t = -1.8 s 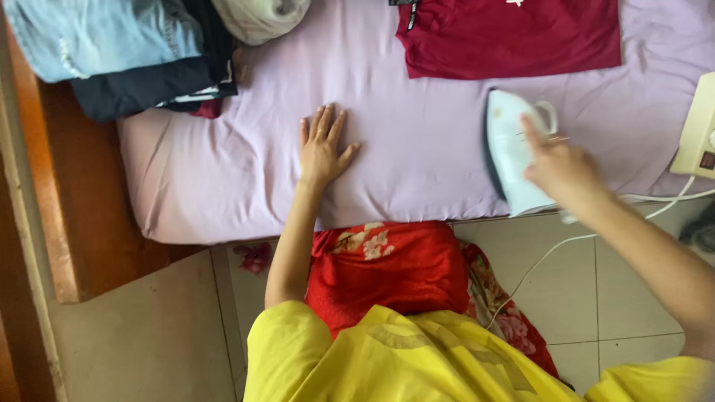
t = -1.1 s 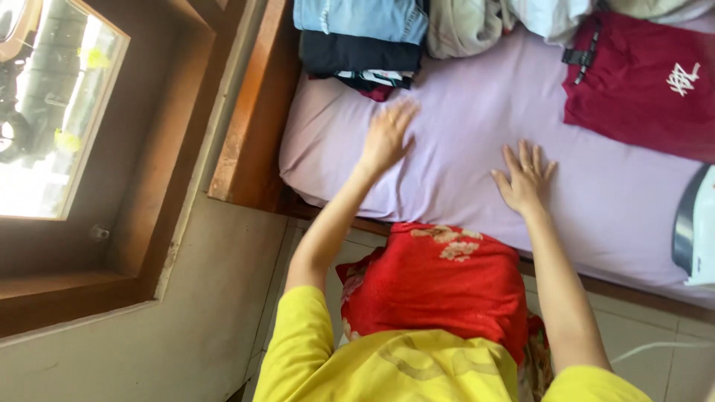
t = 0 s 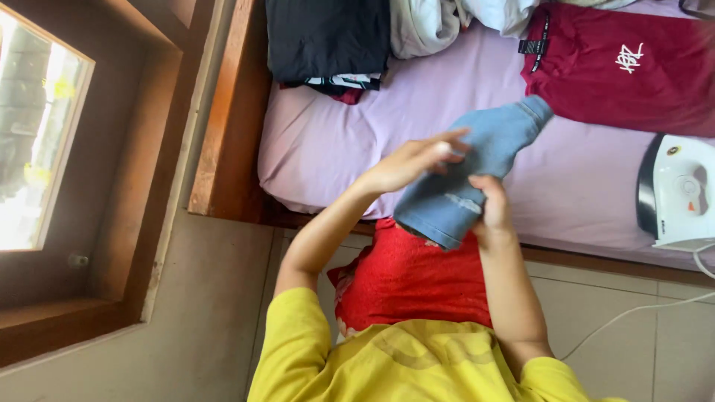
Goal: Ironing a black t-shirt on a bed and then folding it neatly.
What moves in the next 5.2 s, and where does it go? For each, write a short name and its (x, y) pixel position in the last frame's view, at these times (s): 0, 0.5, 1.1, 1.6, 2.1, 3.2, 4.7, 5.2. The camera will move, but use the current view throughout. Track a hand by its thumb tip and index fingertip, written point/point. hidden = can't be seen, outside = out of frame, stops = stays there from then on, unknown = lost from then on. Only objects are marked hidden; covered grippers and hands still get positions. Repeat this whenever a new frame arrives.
folded blue denim shorts: (475, 170) (517, 145) (616, 87) (603, 90) (628, 53) hidden outside outside
black printed t-shirt: (327, 36) (327, 36) (327, 36) (327, 36) (327, 36) (327, 36) (428, 242) (428, 194)
left hand: (444, 149)/(464, 131) (434, 153)/(429, 127) (548, 95)/(537, 69) (536, 122)/(535, 87) (525, 116)/(526, 84) (440, 102)/(450, 63) (423, 167)/(424, 180) (219, 211)/(237, 183)
right hand: (482, 174)/(467, 149) (587, 156)/(592, 120) (600, 107)/(618, 91) (666, 93)/(685, 103) outside (639, 50)/(670, 23) (449, 209)/(454, 206) (679, 270)/(674, 274)

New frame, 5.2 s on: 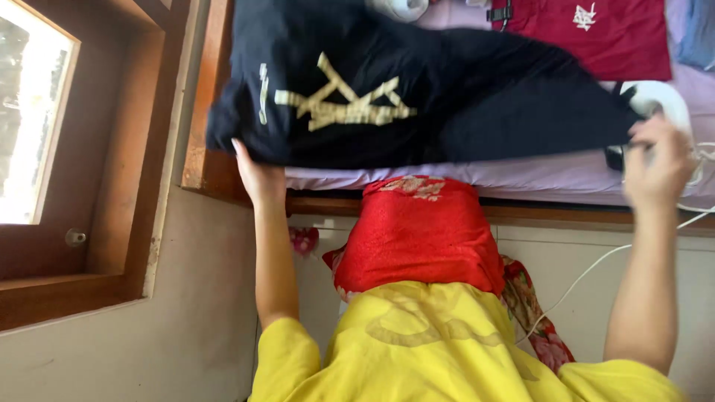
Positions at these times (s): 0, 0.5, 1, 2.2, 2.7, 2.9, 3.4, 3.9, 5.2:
white electric iron: (657, 108) (657, 108) (657, 108) (657, 108) (657, 108) (657, 108) (657, 108) (657, 108) (484, 103)
black printed t-shirt: (419, 100) (425, 170) (437, 174) (451, 163) (446, 164) (449, 163) (439, 157) (426, 167) (438, 163)
left hand: (232, 141)/(245, 120) (322, 177)/(321, 154) (418, 162)/(422, 155) (335, 126)/(313, 114) (268, 145)/(265, 152) (276, 140)/(262, 143) (366, 118)/(360, 111) (441, 80)/(435, 78) (424, 163)/(392, 117)
right hand: (644, 147)/(640, 149) (552, 168)/(552, 154) (541, 244)/(541, 221) (549, 165)/(588, 152) (589, 176)/(610, 173) (580, 191)/(600, 181) (539, 142)/(559, 130) (568, 90)/(572, 84) (476, 87)/(495, 67)

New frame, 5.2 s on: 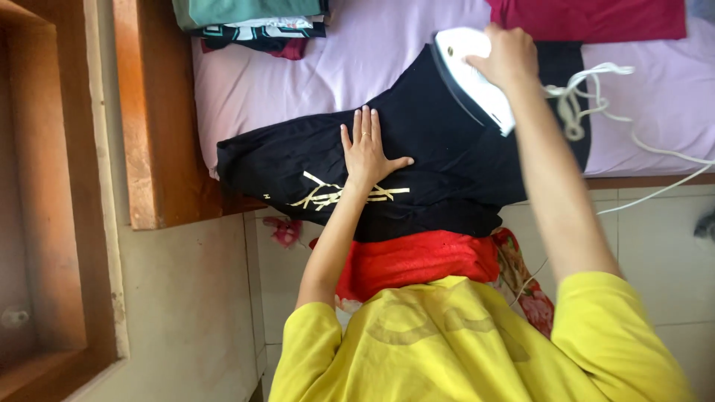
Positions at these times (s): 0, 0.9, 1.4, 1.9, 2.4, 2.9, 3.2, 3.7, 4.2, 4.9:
white electric iron: (474, 78) (555, 98) (555, 101) (581, 96) (355, 120) (311, 162) (303, 134) (478, 98) (468, 87) (558, 119)
black printed t-shirt: (413, 151) (413, 151) (413, 151) (413, 151) (416, 145) (414, 145) (425, 140) (413, 147) stops
left hand: (411, 160)/(369, 107) (460, 98)/(458, 73) (448, 60)/(442, 37) (427, 59)/(421, 34) (216, 163)/(202, 163) (193, 154)/(203, 161) (201, 151)/(211, 161) (217, 147)/(205, 150) (379, 147)/(368, 117) (386, 138)/(368, 109)
right hand: (467, 60)/(489, 34) (552, 77)/(588, 58) (547, 88)/(580, 74) (583, 81)/(615, 70) (350, 126)/(365, 92) (324, 169)/(331, 140) (304, 136)/(322, 103) (470, 90)/(502, 66) (456, 80)/(485, 55) (550, 97)/(588, 84)

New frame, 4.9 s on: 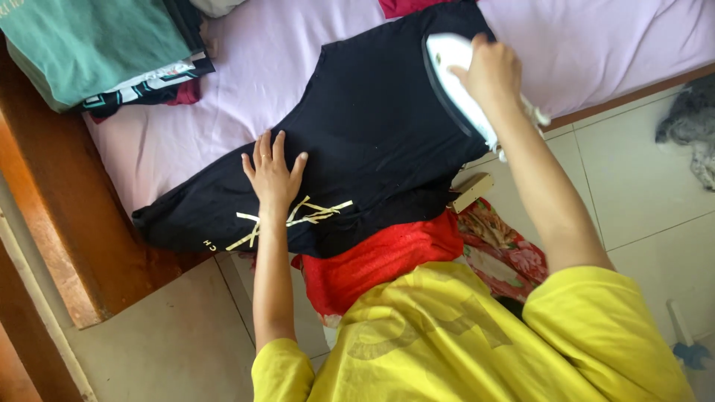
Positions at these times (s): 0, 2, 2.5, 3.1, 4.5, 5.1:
white electric iron: (460, 87) hidden (401, 42) (260, 176) (355, 104) (550, 61)
black printed t-shirt: (357, 140) (380, 103) (345, 110) (352, 124) (352, 135) (363, 133)
left hand: (307, 154)/(279, 131) (162, 167)/(152, 173) (174, 196)/(169, 205) (168, 200)/(179, 203) (185, 166)/(159, 170) (156, 178)/(147, 178)

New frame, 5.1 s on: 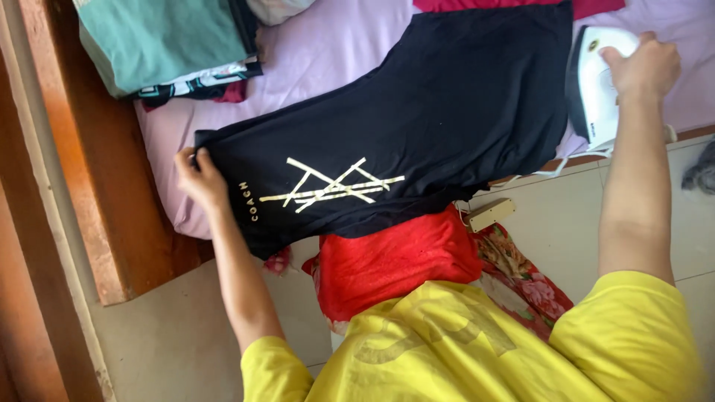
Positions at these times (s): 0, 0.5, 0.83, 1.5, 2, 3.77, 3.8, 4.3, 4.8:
white electric iron: (601, 87) (509, 78) (440, 66) (563, 99) (621, 90) stops
black printed t-shirt: (408, 134) (394, 135) (394, 135) (394, 135) (400, 135) (382, 190) (379, 192) (379, 178) (358, 168)
left hand: (200, 152)/(191, 150) (277, 124)/(253, 114) (393, 122)/(361, 83) (391, 125)/(358, 88) (205, 156)/(178, 134) (190, 204)/(175, 186) (193, 201)/(178, 187) (115, 215)/(115, 212) (176, 167)/(157, 164)
right hand: (603, 59)/(641, 49) (507, 74)/(521, 48) (425, 53)/(447, 30) (557, 78)/(593, 64) (531, 34)/(522, 19) (546, 151)/(556, 129) (542, 145)/(549, 122) (570, 75)/(571, 65) (486, 82)/(488, 67)

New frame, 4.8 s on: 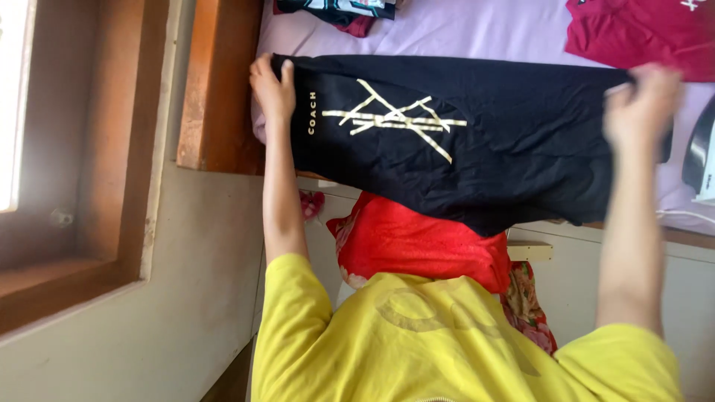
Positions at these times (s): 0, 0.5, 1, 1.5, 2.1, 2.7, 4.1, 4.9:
white electric iron: (702, 154) (702, 154) (702, 154) (702, 154) (702, 154) outside (554, 134) (607, 155)
black printed t-shirt: (464, 134) (458, 145) (463, 144) (459, 150) (454, 138) (478, 139) stops
left hand: (288, 65)/(273, 55) (278, 78)/(280, 62) (475, 168)/(496, 154) (499, 161)/(507, 138) (478, 166)/(481, 158) (468, 213)/(482, 166) (441, 74)/(432, 66) (488, 94)/(489, 73)
right hand: (622, 102)/(632, 87) (497, 150)/(493, 142) (605, 175)/(621, 157) (592, 136)/(616, 114) (617, 180)/(624, 179) outside (506, 114)/(514, 79) (539, 133)/(560, 99)

